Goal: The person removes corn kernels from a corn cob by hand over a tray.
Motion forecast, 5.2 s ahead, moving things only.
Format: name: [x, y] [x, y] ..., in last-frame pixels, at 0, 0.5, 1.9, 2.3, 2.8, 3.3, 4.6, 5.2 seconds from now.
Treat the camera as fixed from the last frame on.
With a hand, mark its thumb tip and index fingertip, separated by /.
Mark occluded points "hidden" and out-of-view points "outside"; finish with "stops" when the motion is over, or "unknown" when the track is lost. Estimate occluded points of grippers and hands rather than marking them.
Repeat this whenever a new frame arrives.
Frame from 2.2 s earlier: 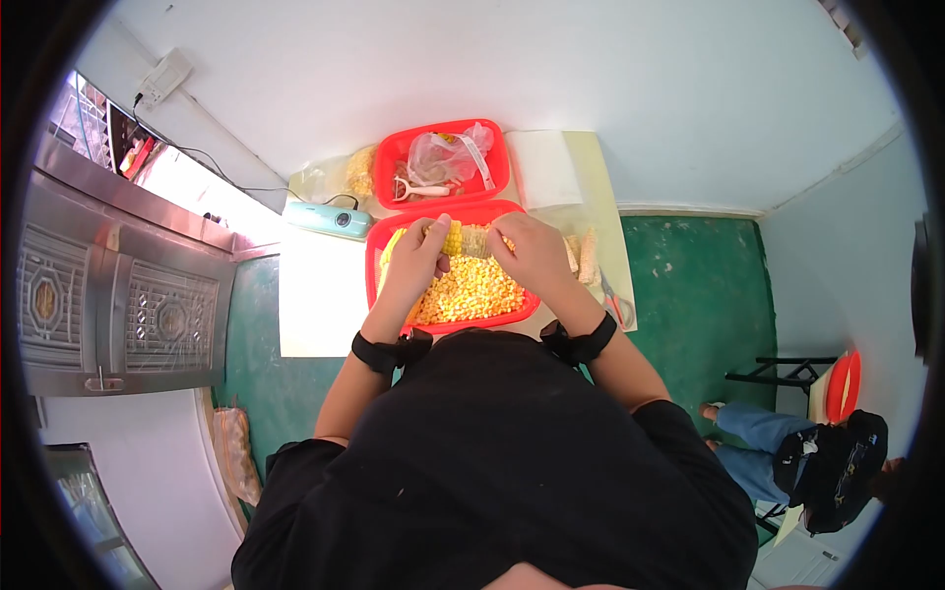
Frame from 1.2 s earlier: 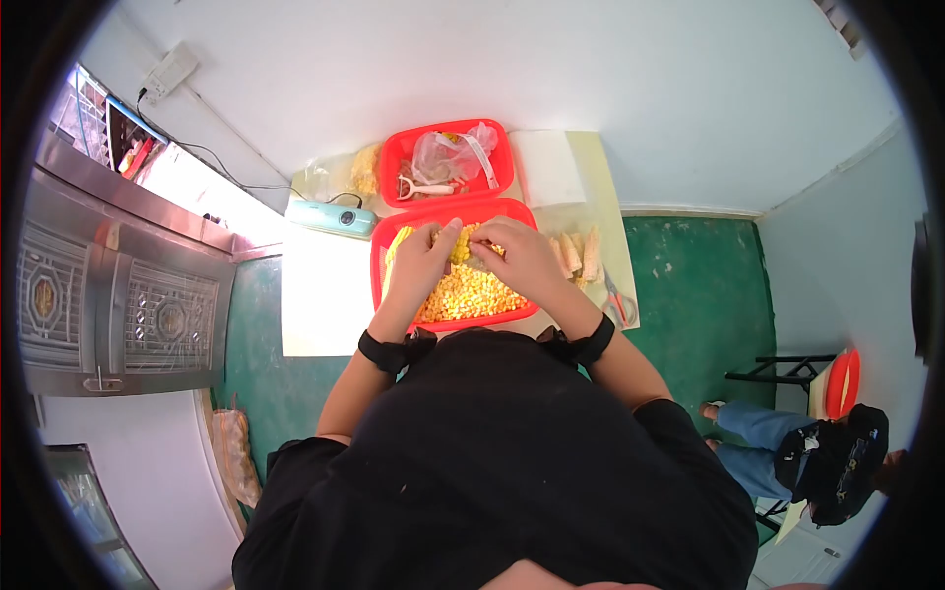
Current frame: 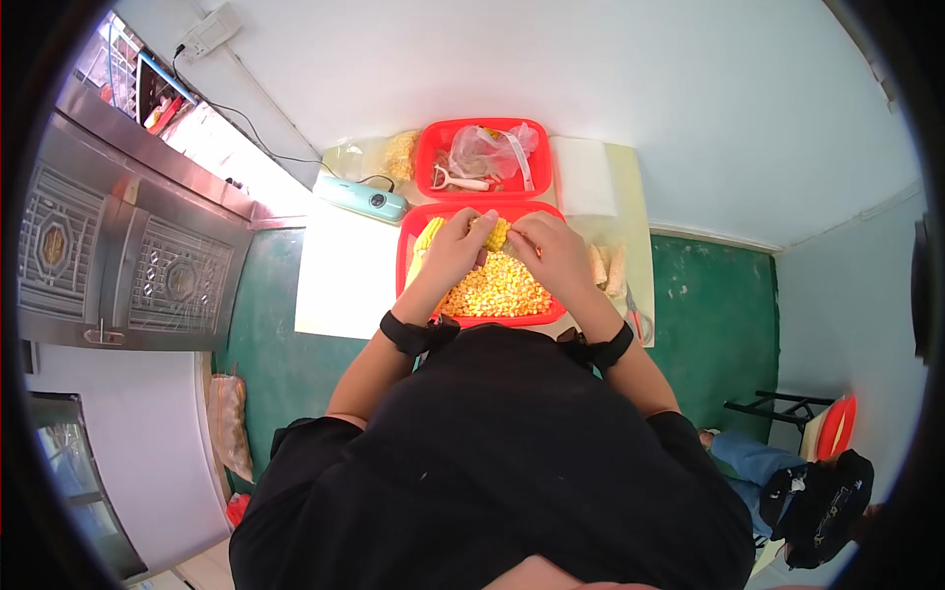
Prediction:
partly shelled corn cob: [501, 236] [507, 238] [510, 246] [508, 246] [508, 250] stops
right hand: [514, 235]/[519, 227] [529, 230]/[527, 229] [520, 236]/[509, 235] [517, 240]/[514, 229] [514, 237]/[509, 228] [517, 243]/[510, 231] [518, 243]/[507, 246] [524, 239]/[507, 238]

